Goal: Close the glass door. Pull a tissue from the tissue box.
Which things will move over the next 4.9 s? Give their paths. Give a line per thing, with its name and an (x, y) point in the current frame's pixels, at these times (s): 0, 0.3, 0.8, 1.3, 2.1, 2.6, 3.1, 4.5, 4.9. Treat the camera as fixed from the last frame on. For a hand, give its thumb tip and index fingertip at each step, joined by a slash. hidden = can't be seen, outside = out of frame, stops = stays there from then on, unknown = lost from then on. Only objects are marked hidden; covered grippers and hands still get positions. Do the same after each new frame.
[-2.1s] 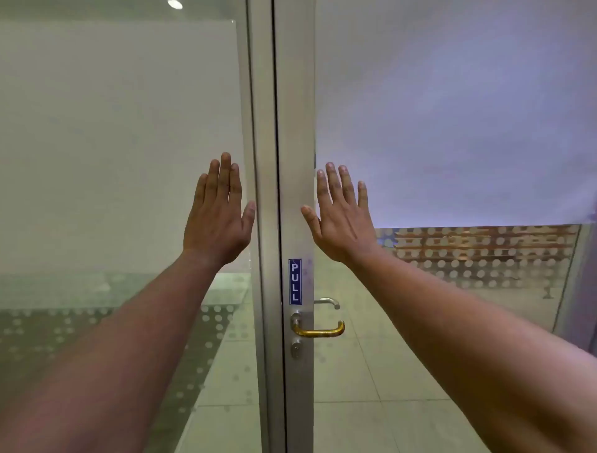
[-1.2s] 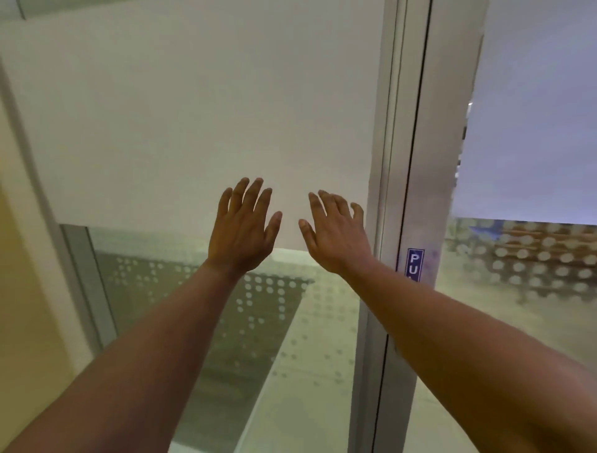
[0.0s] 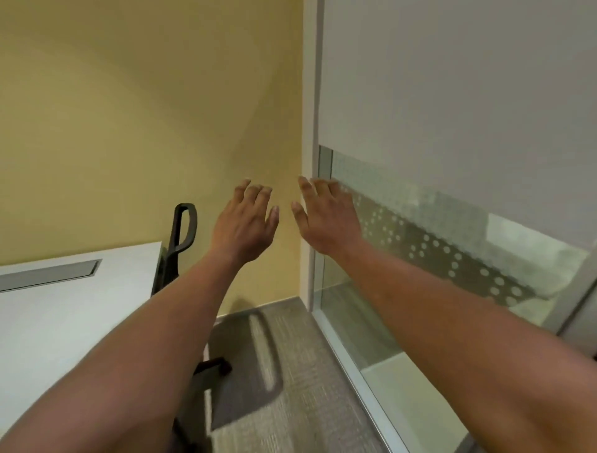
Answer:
left hand: (273, 209)/(262, 192) (206, 230)/(196, 213) (75, 293)/(67, 278) outside outside outside outside outside outside
right hand: (293, 203)/(302, 180) (228, 222)/(237, 196) (104, 281)/(114, 248) outside/(8, 304) outside outside outside outside outside

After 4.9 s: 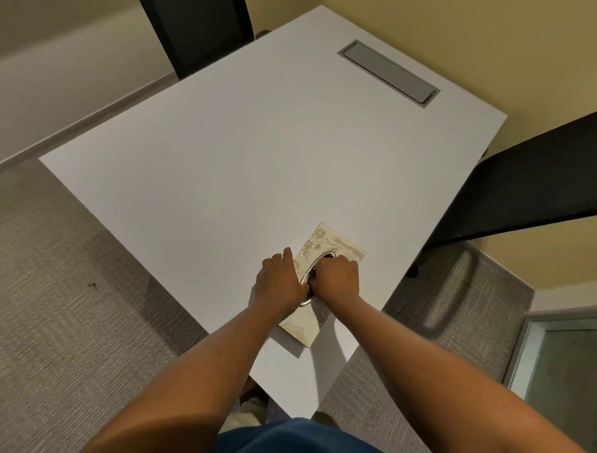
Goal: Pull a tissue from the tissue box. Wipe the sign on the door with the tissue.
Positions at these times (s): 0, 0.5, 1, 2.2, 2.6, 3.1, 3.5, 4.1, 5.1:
white tissue: hidden (326, 265) (330, 280) (421, 290) (523, 337) outside outside outside hidden
left hand: (307, 283)/(287, 254) (311, 281)/(321, 247) (316, 281)/(326, 253) (384, 275)/(399, 250) (514, 338)/(519, 314) outside outside outside unknown
right hand: (320, 275)/(323, 279) (331, 267)/(334, 274) (340, 276)/(343, 284) (451, 284)/(442, 292) (563, 359)/(552, 362) outside outside outside unknown

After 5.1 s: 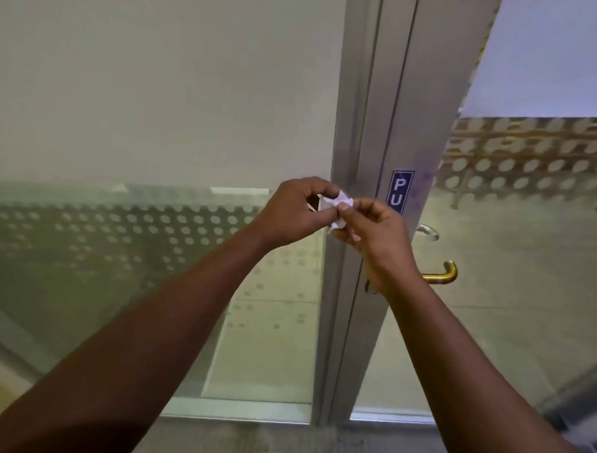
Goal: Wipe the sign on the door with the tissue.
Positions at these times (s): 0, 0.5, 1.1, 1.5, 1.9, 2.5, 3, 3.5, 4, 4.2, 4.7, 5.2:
white tissue: (337, 206) (425, 180) (431, 189) (422, 171) (414, 183) (426, 169) (418, 170) (416, 157) (425, 167) (414, 168) (431, 168) (414, 193)
left hand: (341, 209)/(342, 201) (391, 144)/(409, 116) (386, 173)/(416, 121) (389, 182)/(423, 122) (389, 181)/(422, 120) stops
right hand: (346, 204)/(343, 204) (432, 186)/(436, 177) (436, 195)/(445, 184) (422, 179)/(430, 172) (408, 190)/(419, 181) (432, 170)/(442, 165) (423, 170)/(432, 164) (419, 160)/(425, 154) (418, 177)/(439, 157) (414, 174)/(425, 160) (437, 174)/(449, 162) (410, 200)/(420, 193)

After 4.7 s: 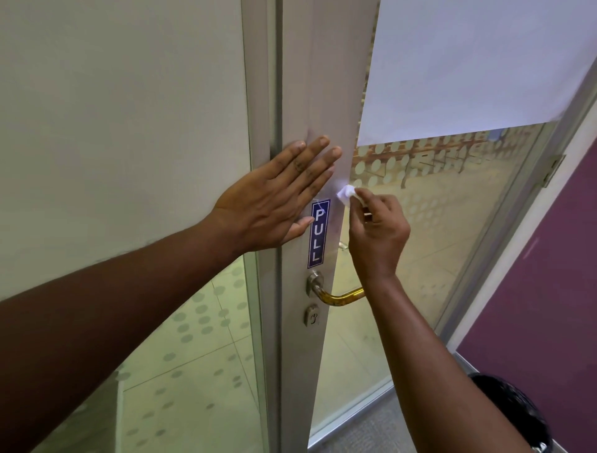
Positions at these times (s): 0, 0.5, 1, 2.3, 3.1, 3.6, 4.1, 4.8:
white tissue: (346, 194) (333, 219) (333, 214) (337, 206) (336, 189) (330, 218) (334, 234) (329, 203)
right hand: (353, 199)/(359, 187) (333, 226)/(338, 217) (332, 222)/(338, 210) (342, 207)/(344, 199) (342, 198)/(345, 185) (329, 225)/(333, 213) (335, 238)/(335, 234) (336, 205)/(337, 198)

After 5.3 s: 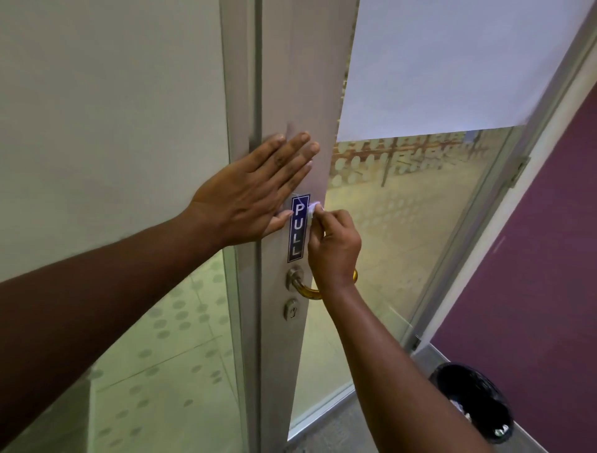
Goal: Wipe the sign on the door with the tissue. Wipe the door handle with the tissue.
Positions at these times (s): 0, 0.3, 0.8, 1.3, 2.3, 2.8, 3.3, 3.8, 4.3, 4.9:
white tissue: (314, 208) (339, 225) (351, 265) (351, 275) (350, 277) (351, 274) (346, 272) (345, 274) (348, 281) (348, 266)
right hand: (314, 216)/(314, 211) (346, 226)/(344, 218) (350, 263)/(346, 261) (357, 274)/(348, 272) (354, 279)/(349, 274) (352, 282)/(346, 272) (346, 279)/(339, 264) (349, 286)/(357, 273) (349, 288)/(351, 276) (350, 257)/(343, 256)

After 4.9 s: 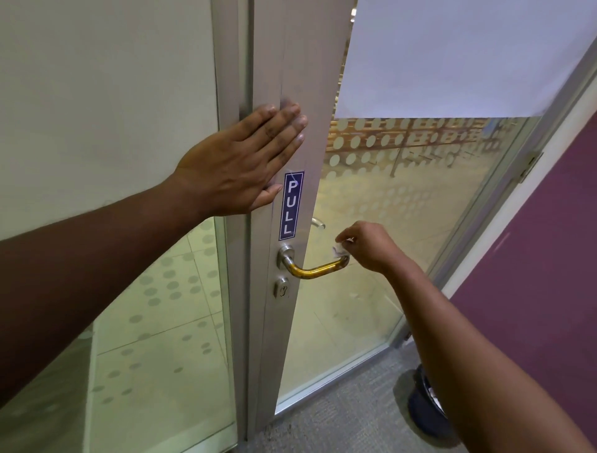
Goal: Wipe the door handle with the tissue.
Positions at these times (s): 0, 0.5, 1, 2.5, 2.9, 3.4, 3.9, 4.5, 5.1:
white tissue: (340, 249) (339, 260) (330, 263) (339, 263) (323, 269) (340, 263) (349, 249) (344, 259) (328, 269)
right hand: (343, 240)/(337, 239) (345, 258)/(335, 256) (332, 263)/(328, 259) (341, 260)/(341, 261) (325, 277)/(321, 270) (341, 260)/(342, 260) (352, 247)/(350, 242) (344, 259)/(338, 252) (327, 264)/(321, 262)

